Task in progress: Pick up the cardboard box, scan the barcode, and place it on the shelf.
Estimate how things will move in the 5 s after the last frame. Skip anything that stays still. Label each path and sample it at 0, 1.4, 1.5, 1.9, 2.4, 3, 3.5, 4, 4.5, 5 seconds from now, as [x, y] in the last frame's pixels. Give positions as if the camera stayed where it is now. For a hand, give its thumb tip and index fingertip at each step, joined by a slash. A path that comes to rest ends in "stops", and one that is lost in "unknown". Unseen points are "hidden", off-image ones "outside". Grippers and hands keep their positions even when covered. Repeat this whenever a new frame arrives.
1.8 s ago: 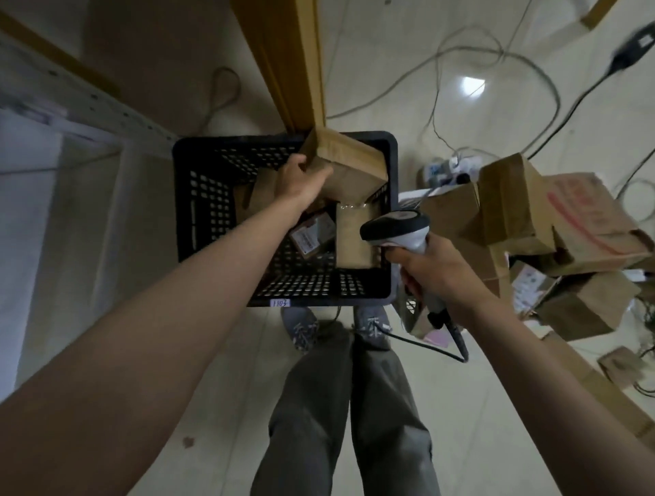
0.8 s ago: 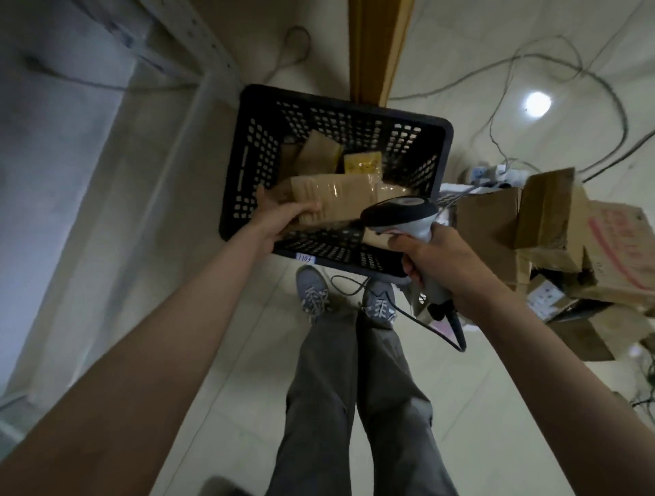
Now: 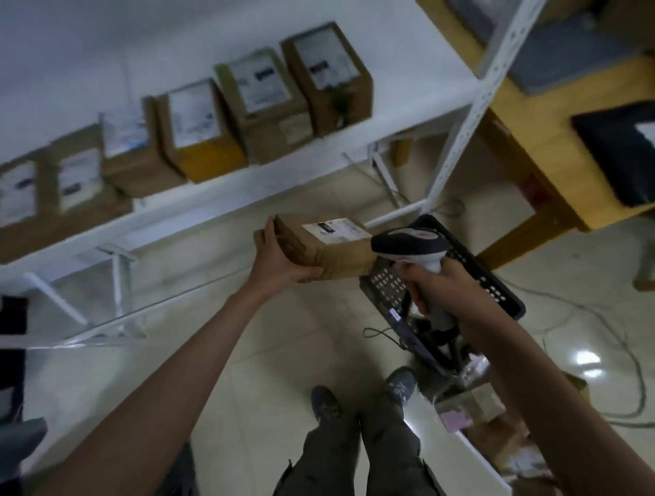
handheld barcode scanner: [413, 248] [229, 214] [231, 214] [120, 132] hidden hidden outside outside [315, 95] [552, 317]
brown cardboard box with white label: [325, 246] [16, 256] [12, 260] outside hidden hidden hidden hidden hidden hidden
left hand: [323, 271]/[269, 216] [19, 325]/outside [18, 328]/outside outside unknown
right hand: [401, 266]/[416, 290] [261, 246]/[211, 188] [265, 246]/[214, 187] [148, 194]/[110, 150] unknown

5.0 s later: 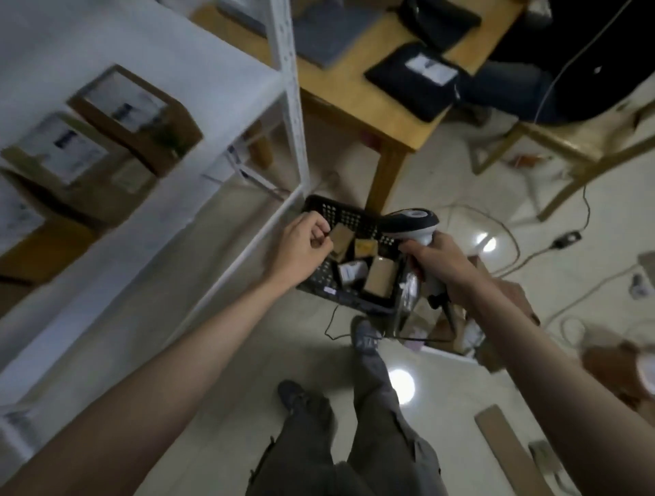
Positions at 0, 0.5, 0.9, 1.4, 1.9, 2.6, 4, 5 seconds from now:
handheld barcode scanner: [411, 226] [431, 264] [424, 277] [413, 281] [412, 281] [400, 262] [121, 208] outside
cardboard box with green lettering: [381, 277] [381, 277] [381, 277] [378, 275] [370, 272] [339, 246] outside outside
left hand: [326, 242]/[324, 235] [379, 273]/[379, 266] [392, 283]/[391, 270] [395, 284]/[382, 268] [383, 277]/[367, 263] [341, 247]/[315, 239] outside outside
right hand: [404, 244]/[408, 252] [423, 271]/[424, 275] [418, 284]/[419, 288] [407, 287]/[408, 293] [405, 286]/[406, 291] [392, 272]/[393, 281] [125, 255]/[139, 258] outside

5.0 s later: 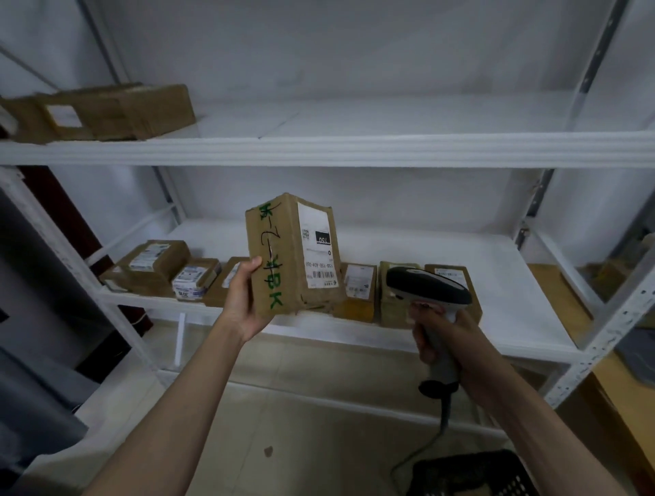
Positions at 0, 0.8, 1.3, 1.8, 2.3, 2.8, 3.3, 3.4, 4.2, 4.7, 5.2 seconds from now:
handheld barcode scanner: [431, 294] [332, 134] [295, 131] [270, 140] [269, 153] [332, 233] [536, 481] outside outside outside outside
cardboard box with green lettering: [295, 255] [223, 85] [230, 95] [242, 113] [201, 111] [192, 108] stops
left hand: [266, 259]/[286, 252] [161, 67]/[213, 77] [170, 60]/[195, 86] [215, 86]/[210, 40] [174, 106]/[193, 84] [295, 180]/[309, 176] [450, 401]/[456, 407] [468, 441]/[475, 448] outside outside outside
right hand: [409, 309]/[405, 306] [308, 152]/[310, 157] [276, 150]/[274, 152] [252, 158]/[251, 161] [252, 170]/[251, 171] [319, 251]/[318, 257] [510, 485]/outside outside outside outside outside

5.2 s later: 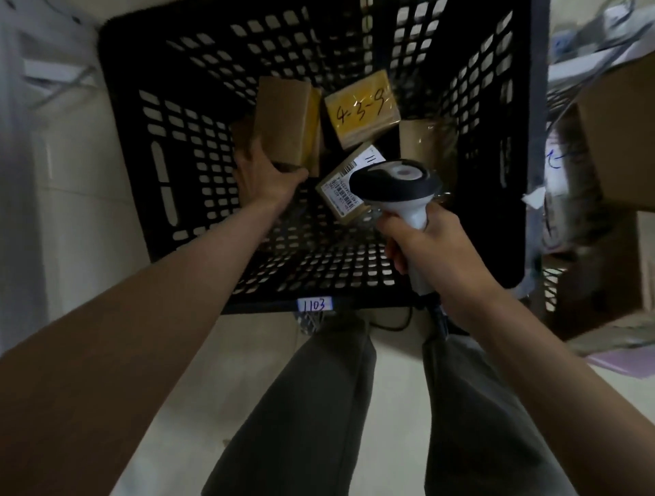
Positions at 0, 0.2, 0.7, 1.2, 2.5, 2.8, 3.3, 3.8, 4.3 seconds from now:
handheld barcode scanner: [398, 191] [391, 190] [433, 210] hidden hidden hidden hidden hidden hidden
cardboard box with yellow tape: [287, 123] [287, 116] [290, 167] outside hidden hidden hidden hidden hidden
left hand: [307, 169]/[256, 136] [313, 152]/[251, 116] [295, 172]/[258, 177] unknown
right hand: [380, 216]/[388, 232] [376, 213]/[383, 224] [415, 241]/[422, 262] unknown

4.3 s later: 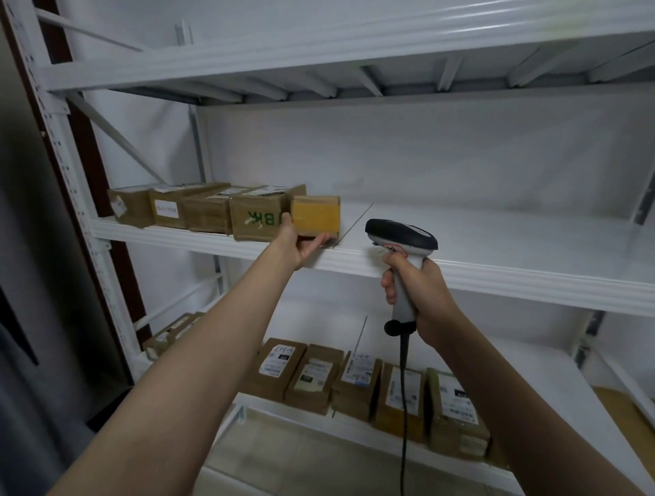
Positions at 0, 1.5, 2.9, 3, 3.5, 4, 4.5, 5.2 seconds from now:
handheld barcode scanner: [402, 242] outside outside outside outside outside outside outside
left hand: [292, 208]/[312, 224] outside outside outside outside outside outside outside/[446, 479]
right hand: [386, 256]/[383, 258] outside outside outside outside outside outside outside

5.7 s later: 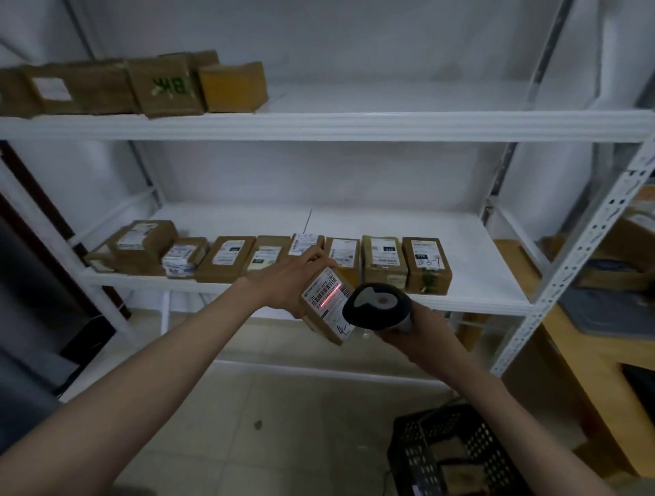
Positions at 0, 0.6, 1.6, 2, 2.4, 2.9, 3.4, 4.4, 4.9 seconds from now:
handheld barcode scanner: [379, 308] [375, 262] [391, 85] [383, 101] [401, 169] [513, 369] outside outside outside
small cardboard box labelled 4-3-11: [327, 304] [317, 273] [292, 54] [290, 63] [275, 71] hidden hidden hidden hidden
left hand: [306, 315]/[335, 262] [299, 286]/[319, 232] [301, 54]/[241, 32] [311, 47]/[250, 41] [361, 109]/[349, 80] [458, 329]/[463, 320] [482, 479]/[482, 472] outside outside
right hand: [376, 327]/[379, 302] [370, 281]/[376, 272] [370, 106]/[371, 113] [363, 121]/[364, 126] [388, 186]/[389, 191] [495, 369]/[491, 381] outside outside outside

